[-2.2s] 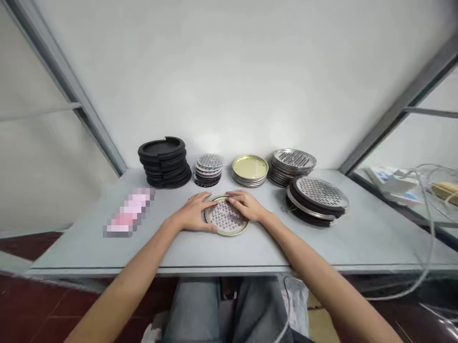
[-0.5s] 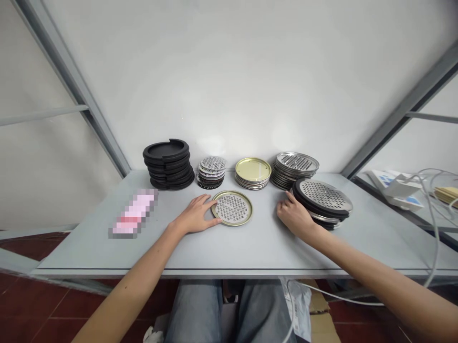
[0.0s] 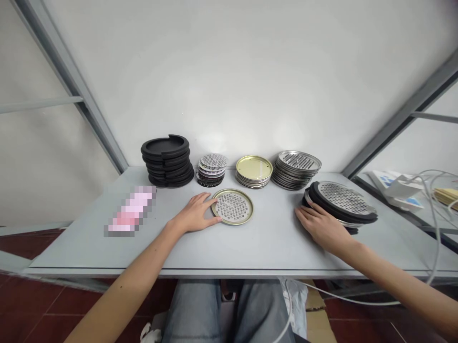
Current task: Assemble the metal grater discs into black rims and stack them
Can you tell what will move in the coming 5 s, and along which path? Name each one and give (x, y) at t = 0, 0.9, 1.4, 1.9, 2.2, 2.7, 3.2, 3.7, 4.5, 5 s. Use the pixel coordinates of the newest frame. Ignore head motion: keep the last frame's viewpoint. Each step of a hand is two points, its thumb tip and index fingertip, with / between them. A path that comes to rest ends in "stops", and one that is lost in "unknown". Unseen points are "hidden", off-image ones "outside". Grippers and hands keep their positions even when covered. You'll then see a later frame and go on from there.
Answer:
gold tin tray with white mesh insert and blue underside: (232, 207) (232, 207) (232, 200) (235, 200) (235, 201) (234, 202) (234, 207) (234, 210) (249, 213) (249, 213)
stack of assembled grater discs in black rims: (339, 206) (352, 208) stops
perforated silver grater disc: (299, 160) (299, 160) (299, 160) (299, 160) (299, 160) (299, 160) (303, 160) (298, 159) (234, 171) (235, 189)
left hand: (221, 220)/(218, 200) (221, 220)/(219, 200) (219, 211)/(218, 194) (222, 218)/(219, 192) (221, 218)/(219, 195) (220, 213)/(218, 198) (220, 217)/(218, 199) (220, 218)/(218, 200) (225, 197)/(216, 179) (231, 216)/(214, 170)
right hand: (308, 219)/(296, 214) (297, 224)/(293, 212) (244, 192)/(241, 189) (249, 194)/(244, 193) (248, 196)/(243, 196) (251, 192)/(246, 193) (285, 166)/(283, 159) (289, 161)/(287, 163) (259, 163)/(254, 166) (253, 178)/(252, 181)

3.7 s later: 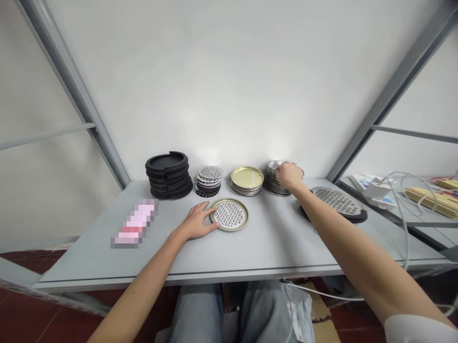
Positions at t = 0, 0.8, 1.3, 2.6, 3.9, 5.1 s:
gold tin tray with white mesh insert and blue underside: (229, 214) (242, 216) (242, 216) (242, 216) hidden hidden
perforated silver grater disc: (285, 169) (228, 182) (231, 197) (233, 208) stops
left hand: (219, 225)/(217, 209) (222, 205)/(214, 189) (228, 223)/(211, 181) (231, 230)/(224, 194) (233, 232)/(226, 202) (225, 208)/(218, 190)
right hand: (277, 171)/(276, 173) (249, 174)/(245, 176) (246, 187)/(246, 190) (243, 198)/(246, 206) (242, 201)/(243, 200) (241, 198)/(238, 196)

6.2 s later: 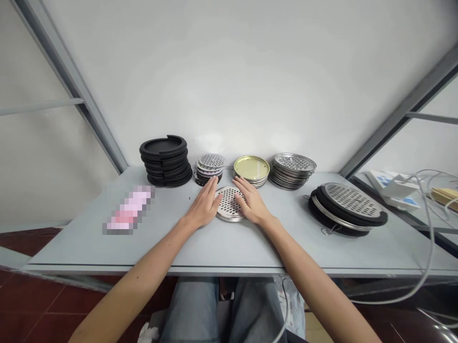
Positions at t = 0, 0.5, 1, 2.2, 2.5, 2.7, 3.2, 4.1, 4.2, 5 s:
perforated silver grater disc: (230, 203) (229, 203) (229, 203) (229, 187) (232, 187) (232, 174) (229, 191) (230, 192) (230, 192) (231, 187)
left hand: (222, 195)/(220, 178) (224, 204)/(224, 191) (227, 205)/(224, 190) (224, 196)/(221, 183) (221, 193)/(223, 187) (215, 186)/(215, 176) (221, 197)/(222, 185) (222, 200)/(225, 188) (221, 199)/(226, 191) (217, 185)/(219, 181)
right hand: (234, 194)/(232, 181) (229, 201)/(229, 189) (228, 204)/(230, 189) (239, 192)/(238, 185) (238, 193)/(240, 180) (239, 190)/(239, 184) (239, 193)/(235, 188) (235, 197)/(234, 193) (234, 196)/(235, 187) (247, 182)/(243, 180)

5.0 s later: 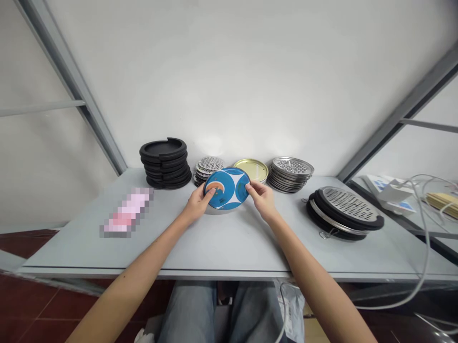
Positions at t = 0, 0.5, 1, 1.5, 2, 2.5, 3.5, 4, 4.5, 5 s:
gold tin tray with white mesh insert and blue underside: (228, 188) (229, 198) (228, 200) hidden hidden hidden hidden hidden hidden hidden
perforated silver grater disc: (230, 190) (230, 187) (230, 194) (228, 196) (229, 205) (229, 205) (234, 204) (234, 204) (235, 203) (236, 215)
black plastic rim holder: (162, 149) (162, 149) (162, 149) (162, 149) (162, 149) (162, 149) (162, 149) (164, 147) (182, 153) (225, 191)
left hand: (216, 188)/(218, 184) (217, 200)/(226, 190) (221, 203)/(227, 192) (225, 208)/(229, 196) (230, 225)/(235, 211) (233, 226)/(237, 210) (185, 169)/(187, 163) (176, 156)/(175, 152) (189, 161)/(190, 156) (206, 208)/(214, 202)
right hand: (246, 185)/(242, 183) (254, 181)/(243, 177) (237, 198)/(233, 189) (234, 206)/(230, 197) (233, 203)/(231, 195) (235, 199)/(232, 193) (235, 201)/(234, 194) (236, 201)/(234, 194) (236, 201)/(234, 194) (238, 200)/(236, 183)

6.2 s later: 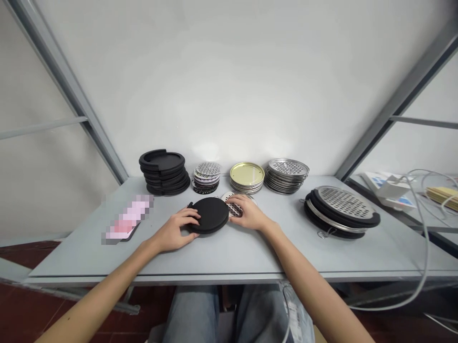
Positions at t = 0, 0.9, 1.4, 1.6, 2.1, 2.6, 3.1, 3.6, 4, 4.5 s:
perforated silver grater disc: (236, 205) (251, 212) (250, 212) (251, 211) (251, 216) (243, 213) (227, 209) (223, 213) (222, 213) (219, 210)
left hand: (197, 233)/(200, 228) (203, 202)/(205, 204) (198, 206)/(205, 203) (196, 205)/(205, 202) (195, 204)/(203, 203) (196, 204)/(204, 198) (210, 242)/(215, 204) (209, 239)/(215, 208) (207, 237)/(213, 208) (205, 234)/(209, 200)
right hand: (228, 219)/(225, 204) (234, 205)/(231, 201) (245, 196)/(245, 194) (242, 200)/(246, 198) (239, 205)/(252, 200) (240, 194)/(244, 196) (237, 197)/(237, 197) (235, 200)/(235, 205) (232, 205)/(230, 202) (229, 220)/(227, 199)

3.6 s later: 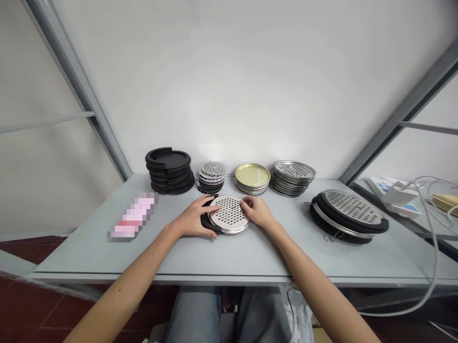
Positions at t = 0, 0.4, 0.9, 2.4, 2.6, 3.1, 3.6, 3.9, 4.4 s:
perforated silver grater disc: (229, 213) (228, 213) (225, 210) (221, 211) stops
left hand: (215, 239)/(221, 208) (213, 237)/(219, 208) (211, 234)/(215, 200) (212, 231)/(212, 195) (213, 231)/(213, 197) (213, 230)/(212, 197) (209, 228)/(206, 194) (209, 228)/(206, 194) (212, 232)/(211, 194)
right hand: (241, 201)/(241, 205) (238, 206)/(236, 203) (235, 220)/(233, 199) (236, 226)/(232, 199) (235, 226)/(231, 199) (234, 226)/(232, 198) (235, 227)/(230, 202) (235, 225)/(229, 200) (236, 222)/(234, 196)

